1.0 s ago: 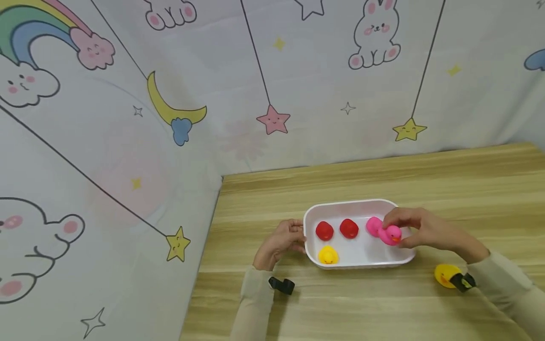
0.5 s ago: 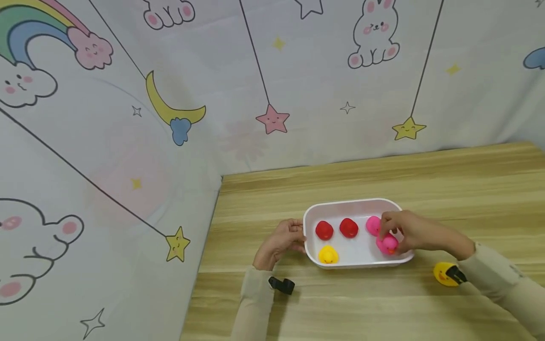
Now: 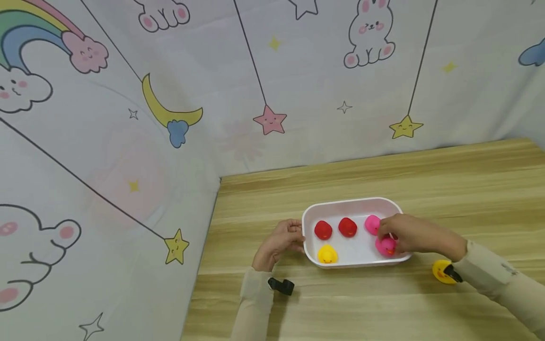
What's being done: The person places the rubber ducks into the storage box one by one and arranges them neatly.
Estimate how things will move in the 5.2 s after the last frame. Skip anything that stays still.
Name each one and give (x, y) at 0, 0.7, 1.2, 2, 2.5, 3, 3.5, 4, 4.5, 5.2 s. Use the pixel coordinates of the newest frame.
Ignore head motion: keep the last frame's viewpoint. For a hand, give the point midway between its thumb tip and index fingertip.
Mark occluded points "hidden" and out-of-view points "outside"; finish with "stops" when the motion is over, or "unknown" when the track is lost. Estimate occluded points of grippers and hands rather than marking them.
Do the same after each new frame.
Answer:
yellow rubber duck: (443, 272) (443, 272) (443, 272) (443, 272) (448, 270) (444, 259) (440, 240) (412, 225) (379, 227) (357, 244)
right hand: (378, 246) (376, 240) (386, 235) (431, 243) (435, 262) (433, 252) (431, 233) (403, 220) (372, 223) (348, 244)

